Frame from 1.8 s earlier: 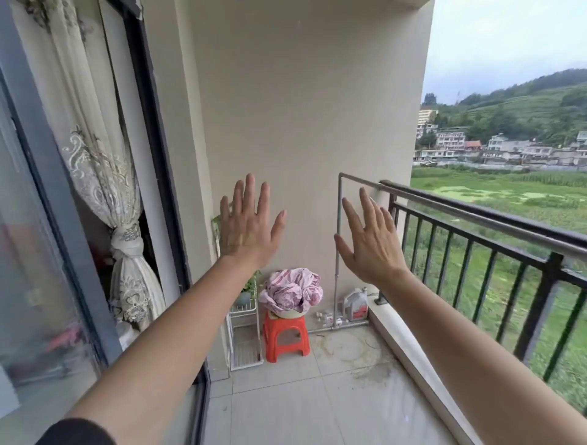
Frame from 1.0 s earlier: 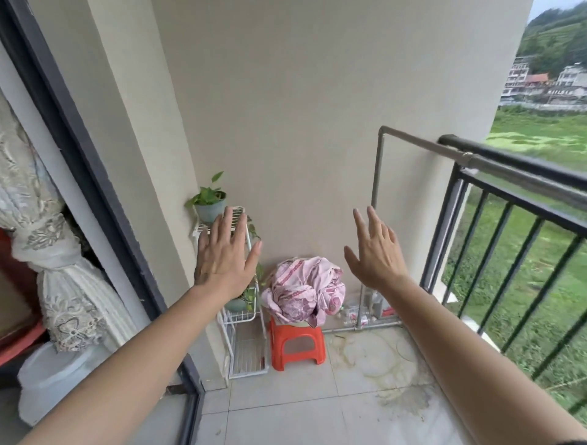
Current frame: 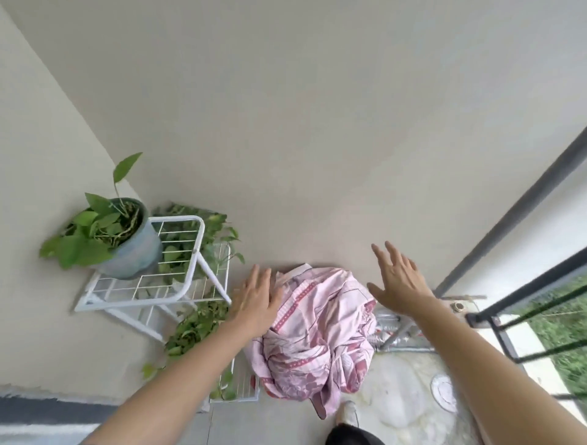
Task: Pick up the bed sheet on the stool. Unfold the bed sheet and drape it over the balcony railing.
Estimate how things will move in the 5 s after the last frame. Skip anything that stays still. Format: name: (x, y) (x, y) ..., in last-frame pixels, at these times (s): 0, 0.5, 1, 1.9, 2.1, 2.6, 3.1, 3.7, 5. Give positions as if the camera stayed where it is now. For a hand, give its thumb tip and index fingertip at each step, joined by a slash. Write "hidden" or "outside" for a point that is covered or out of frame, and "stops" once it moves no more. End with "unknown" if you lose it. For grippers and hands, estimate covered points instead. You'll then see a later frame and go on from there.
pink patterned bed sheet: (315, 333) (315, 333) (310, 319) (306, 315) (302, 307) (318, 291) (336, 259) (276, 350) outside
left hand: (284, 285)/(268, 265) (307, 319)/(280, 315) (278, 323)/(277, 306) (284, 339)/(280, 319) (285, 327)/(284, 306) (307, 281)/(285, 276) (262, 210)/(272, 200) unknown
right hand: (366, 280)/(377, 241) (331, 316)/(332, 286) (340, 302)/(334, 292) (314, 340)/(310, 301) (306, 321)/(307, 284) (324, 243)/(317, 247) (371, 184)/(378, 176) (289, 352)/(339, 233) outside

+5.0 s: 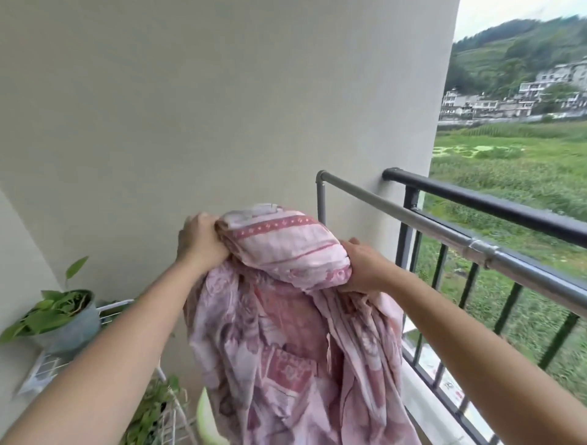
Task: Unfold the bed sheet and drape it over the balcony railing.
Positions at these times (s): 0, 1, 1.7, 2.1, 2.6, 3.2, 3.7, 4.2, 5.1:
pink patterned bed sheet: (295, 326) (226, 281) (247, 222) (272, 196) (314, 200) (473, 319) outside outside outside
left hand: (225, 234)/(227, 235) (215, 300)/(229, 278) (214, 174)/(215, 170) (265, 171)/(261, 164) (303, 156)/(304, 145) (483, 212)/(482, 202) outside outside (523, 211)/(518, 217)
right hand: (331, 286)/(328, 254) (242, 187)/(240, 174) (279, 162)/(286, 152) (311, 144)/(311, 142) (395, 123)/(397, 121) outside unknown

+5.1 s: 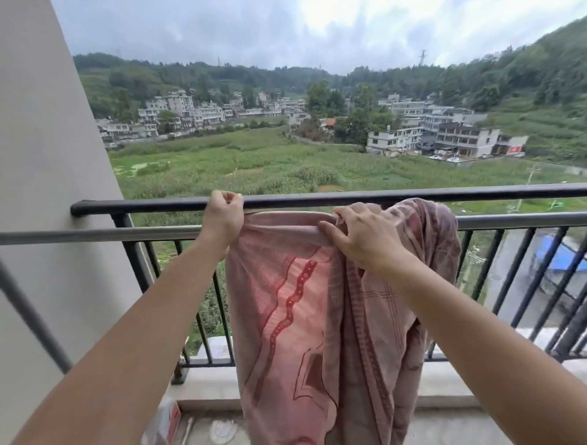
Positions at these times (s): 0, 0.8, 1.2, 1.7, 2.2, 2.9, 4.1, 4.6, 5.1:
pink patterned bed sheet: (330, 312) (322, 321) (321, 313) (306, 318) (286, 324) (249, 305) (198, 309) (166, 285) (155, 289)
left hand: (241, 193)/(238, 198) (241, 208)/(225, 222) (225, 192)/(223, 204) (172, 194)/(171, 206) (140, 230)/(144, 254) (94, 181)/(107, 194) outside (10, 231)/(16, 244) outside
right hand: (325, 221)/(336, 218) (348, 200)/(359, 191) (392, 240)/(369, 210) (409, 221)/(415, 215) (207, 213)/(218, 225) (180, 218)/(175, 227) (171, 214)/(179, 217) (101, 196)/(113, 199) (67, 240)/(78, 243)

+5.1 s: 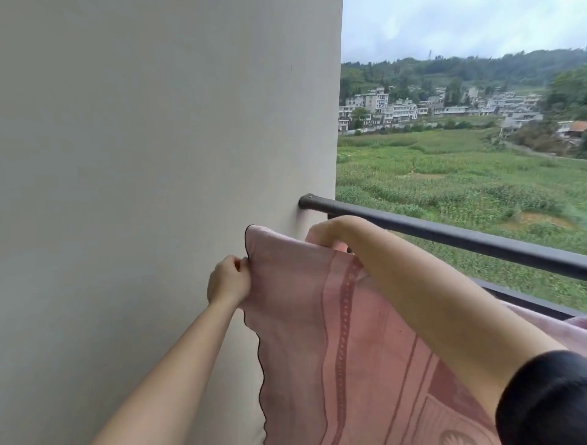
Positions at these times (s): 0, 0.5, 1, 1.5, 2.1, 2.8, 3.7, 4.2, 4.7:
pink patterned bed sheet: (385, 353) (459, 423) outside outside outside outside outside outside hidden
left hand: (239, 257)/(239, 270) (284, 238)/(285, 239) (522, 315)/(501, 304) outside/(576, 352) outside/(573, 367) outside outside outside unknown
right hand: (312, 254)/(317, 258) (364, 246)/(384, 264) outside outside unknown

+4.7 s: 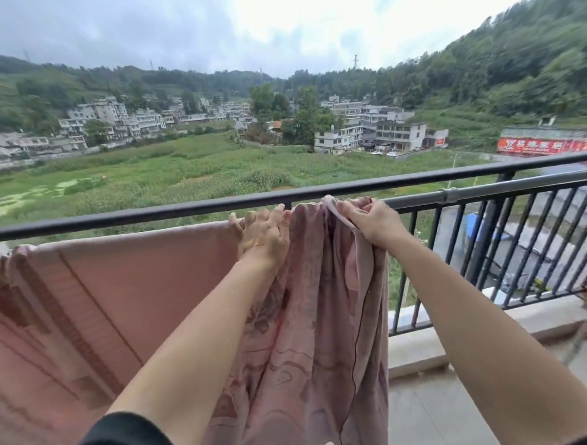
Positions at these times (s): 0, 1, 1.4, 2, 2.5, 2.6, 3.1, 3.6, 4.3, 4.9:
pink patterned bed sheet: (238, 339) (349, 286) (395, 276) (498, 268) (526, 249) (520, 241) (537, 254) (560, 259) (454, 285) (451, 276)
left hand: (286, 211)/(282, 207) (406, 190)/(402, 197) (471, 186)/(456, 187) (569, 150)/(565, 157) outside outside outside (585, 196)/(574, 174) (430, 246)/(398, 241) (418, 252)/(396, 244)
right hand: (342, 201)/(360, 218) (497, 181)/(493, 193) (537, 169)/(545, 179) outside outside outside outside outside (506, 221)/(497, 195) (451, 260)/(438, 258)

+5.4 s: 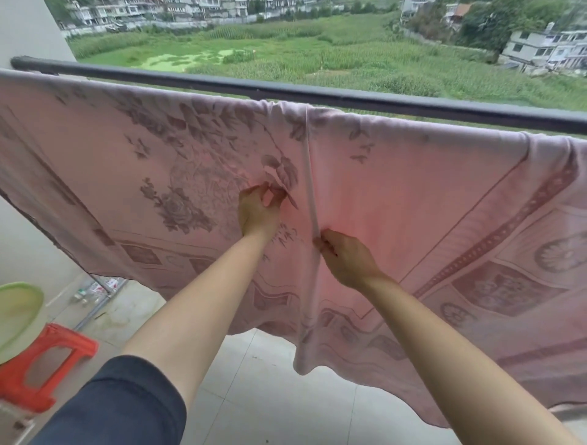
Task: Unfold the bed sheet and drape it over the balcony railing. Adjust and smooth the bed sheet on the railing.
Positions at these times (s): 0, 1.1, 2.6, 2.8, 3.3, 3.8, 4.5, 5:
pink patterned bed sheet: (289, 234) (351, 254) outside outside outside outside outside outside
left hand: (282, 191)/(268, 185) (352, 186)/(326, 150) outside outside outside outside outside outside
right hand: (319, 240)/(326, 252) (457, 237)/(482, 218) outside outside outside outside outside outside

